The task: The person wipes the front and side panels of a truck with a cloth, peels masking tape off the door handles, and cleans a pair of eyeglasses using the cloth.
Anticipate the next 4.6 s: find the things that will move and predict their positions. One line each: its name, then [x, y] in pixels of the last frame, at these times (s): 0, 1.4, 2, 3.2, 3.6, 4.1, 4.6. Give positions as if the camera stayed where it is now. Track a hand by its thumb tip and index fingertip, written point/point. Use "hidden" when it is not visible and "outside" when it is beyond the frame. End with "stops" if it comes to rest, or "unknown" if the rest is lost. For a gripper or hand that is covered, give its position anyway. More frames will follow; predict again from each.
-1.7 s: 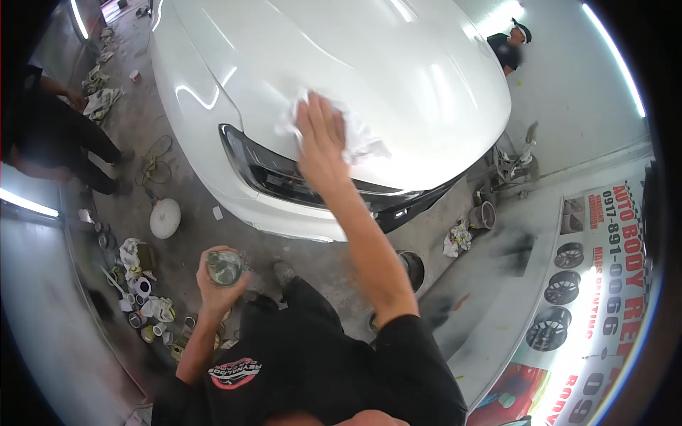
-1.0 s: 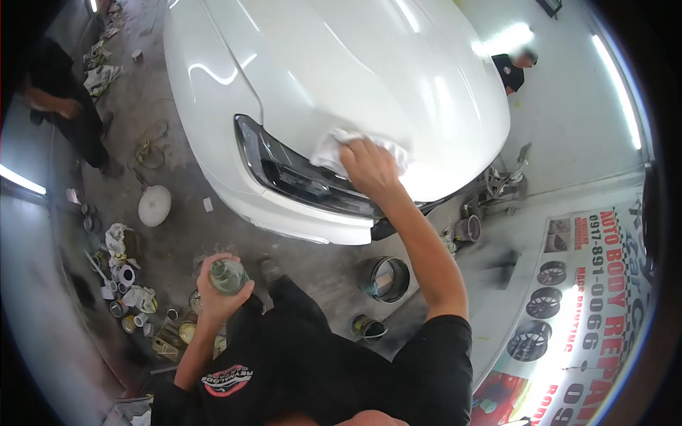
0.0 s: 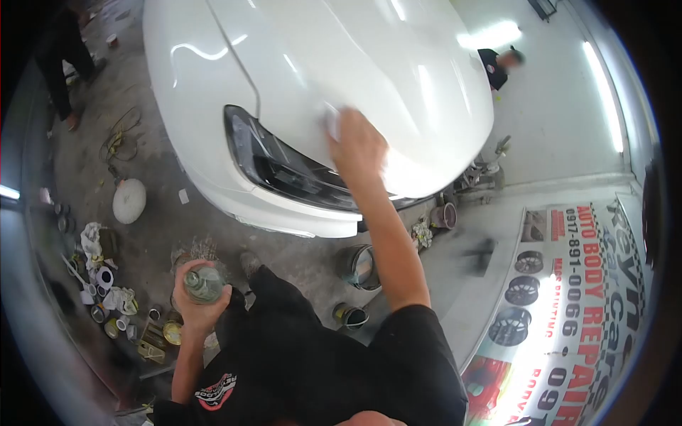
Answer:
white cloth: [337, 124] [448, 167] [331, 176] [352, 199] [374, 160] [366, 132] [285, 72]
clear bottle with green label: [204, 284] [240, 275] [190, 259] [125, 203] [107, 172] [94, 141] [71, 149]
left hand: [226, 288]/[203, 263] [262, 282]/[246, 251] [216, 265]/[195, 237] [144, 219]/[138, 189] [120, 189]/[121, 158] [105, 158]/[108, 129] [81, 159]/[78, 139]
right hand: [323, 120]/[338, 119] [437, 175]/[442, 168] [329, 178]/[374, 151] [386, 185]/[376, 179] [359, 156]/[380, 158] [354, 130]/[363, 134] [266, 82]/[283, 39]

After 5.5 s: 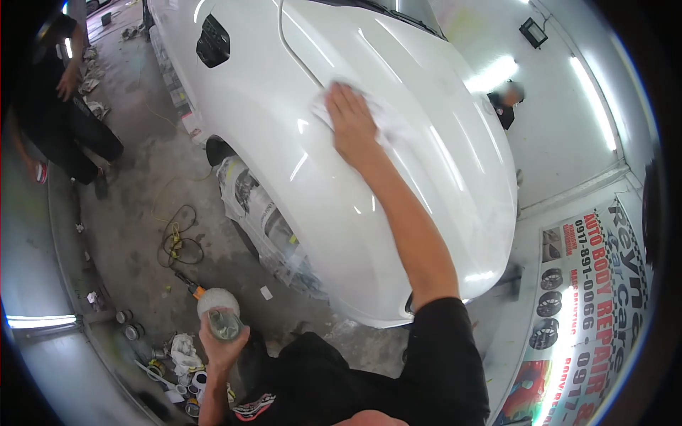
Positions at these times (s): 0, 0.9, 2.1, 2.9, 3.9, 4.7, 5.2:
white cloth: [357, 117] [378, 156] [418, 267] [392, 249] [389, 243] [376, 221] [342, 180]
clear bottle with green label: [224, 324] [220, 334] [236, 342] [263, 343] [199, 153] [252, 91] [218, 65]
left hand: [246, 329]/[225, 311] [241, 338]/[221, 320] [258, 347]/[239, 328] [289, 346]/[269, 326] [209, 174]/[216, 146] [245, 109]/[270, 95] [205, 80]/[233, 71]
right hand: [340, 119]/[328, 96] [364, 157]/[349, 135] [392, 266]/[394, 238] [372, 249]/[368, 224] [369, 238]/[394, 231] [367, 219]/[383, 219] [345, 169]/[357, 164]

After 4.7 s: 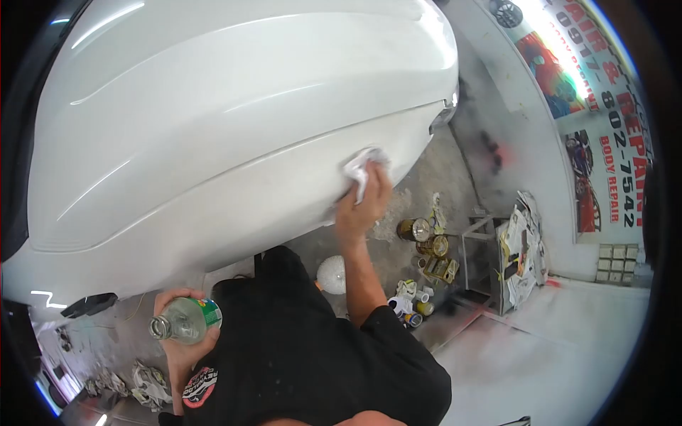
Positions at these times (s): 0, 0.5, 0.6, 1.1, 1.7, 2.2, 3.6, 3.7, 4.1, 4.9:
white cloth: [364, 170] [315, 213] [247, 252] [319, 197] [313, 214] [334, 205] [149, 224] [153, 211] [202, 188] [246, 210]
clear bottle with green label: [188, 321] [147, 344] [142, 350] [138, 351] [140, 340] [146, 338] [139, 351] stops
left hand: [216, 329]/[184, 291] [170, 356]/[148, 323] [162, 363]/[144, 331] [158, 363]/[141, 333] [160, 356]/[145, 321] [165, 357]/[154, 320] [160, 366]/[143, 334] stops
right hand: [357, 179]/[366, 163] [297, 199]/[298, 186] [222, 240]/[218, 232] [318, 213]/[324, 195] [319, 216]/[335, 187] [338, 201]/[357, 173] [170, 220]/[167, 194] [171, 224]/[169, 190] [211, 197]/[228, 155] [248, 191]/[274, 162]

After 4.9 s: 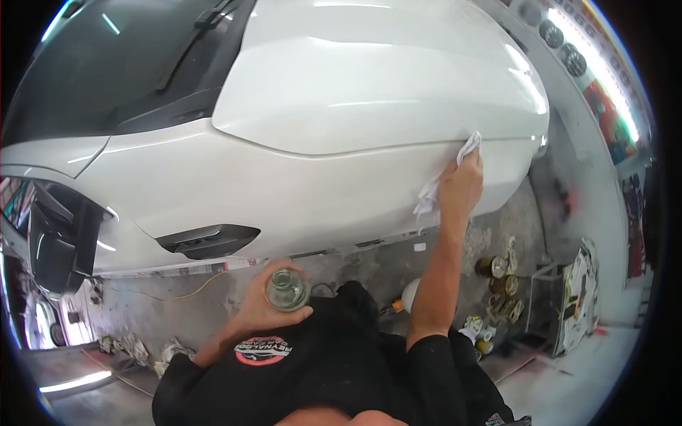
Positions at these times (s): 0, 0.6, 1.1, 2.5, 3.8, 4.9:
white cloth: [448, 174] [339, 189] [293, 182] [164, 327] [79, 325] [60, 320]
clear bottle with green label: [287, 290] [225, 321] [175, 353] [147, 358] [85, 350] [65, 327]
left hand: [308, 311]/[300, 273] [245, 338]/[235, 310] [191, 362]/[179, 343] [155, 364]/[144, 348] [85, 346]/[83, 344] [70, 328]/[66, 323]
right hand: [457, 158]/[476, 143] [347, 185]/[365, 158] [290, 196]/[305, 172] [156, 327]/[160, 326] [79, 323]/[77, 320] [61, 329]/[61, 321]

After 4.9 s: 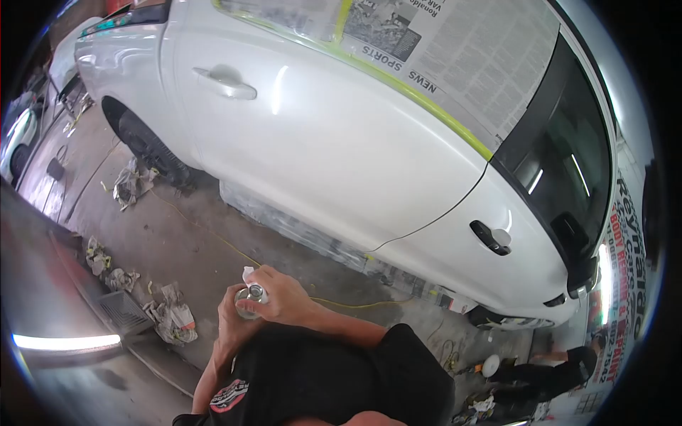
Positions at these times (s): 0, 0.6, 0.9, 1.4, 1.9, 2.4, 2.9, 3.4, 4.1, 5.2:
white cloth: [249, 275] [235, 213] [250, 214] [240, 280] [269, 343] [273, 369] [277, 391] [281, 411] [283, 345] [235, 266]
clear bottle with green label: [250, 301] [218, 227] [218, 241] [219, 265] [247, 327] [258, 355] [265, 378] [272, 398] [261, 335] [213, 252]
left hand: [268, 310]/[245, 286] [224, 245]/[224, 220] [224, 228]/[237, 194] [117, 85]/[128, 75] [28, 215]/[29, 178] unknown
right hand: [242, 305]/[248, 279] [211, 225]/[224, 221] [221, 214]/[237, 214] [224, 263]/[232, 277] [252, 326]/[261, 335] [266, 357]/[273, 364] [272, 361]/[272, 371] [280, 400]/[278, 411] [261, 329]/[273, 337] [210, 251]/[225, 262]

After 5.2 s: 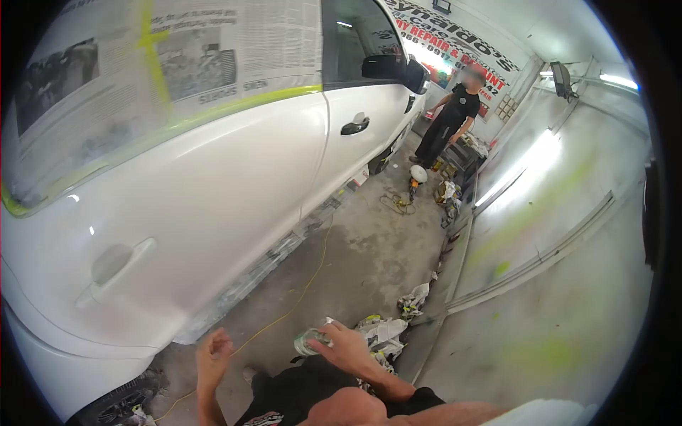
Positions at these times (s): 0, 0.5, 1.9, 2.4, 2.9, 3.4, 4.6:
white cloth: [329, 322] [297, 334] [385, 288] [381, 291] [375, 292] [374, 292] [364, 300]
clear bottle with green label: [310, 342] [276, 352] [374, 303] [370, 308] [363, 310] [363, 312] [351, 322]
left hand: [230, 344]/[223, 330] [164, 318]/[158, 309] [166, 279]/[122, 284] [157, 276]/[121, 273] [160, 281]/[118, 271] [168, 288]/[129, 275] [109, 312]/[99, 310]
right hand: [311, 343]/[321, 332] [278, 353]/[291, 343] [370, 305]/[377, 301] [367, 308]/[374, 303] [360, 308]/[366, 303] [362, 310]/[367, 303] [352, 317]/[359, 307]

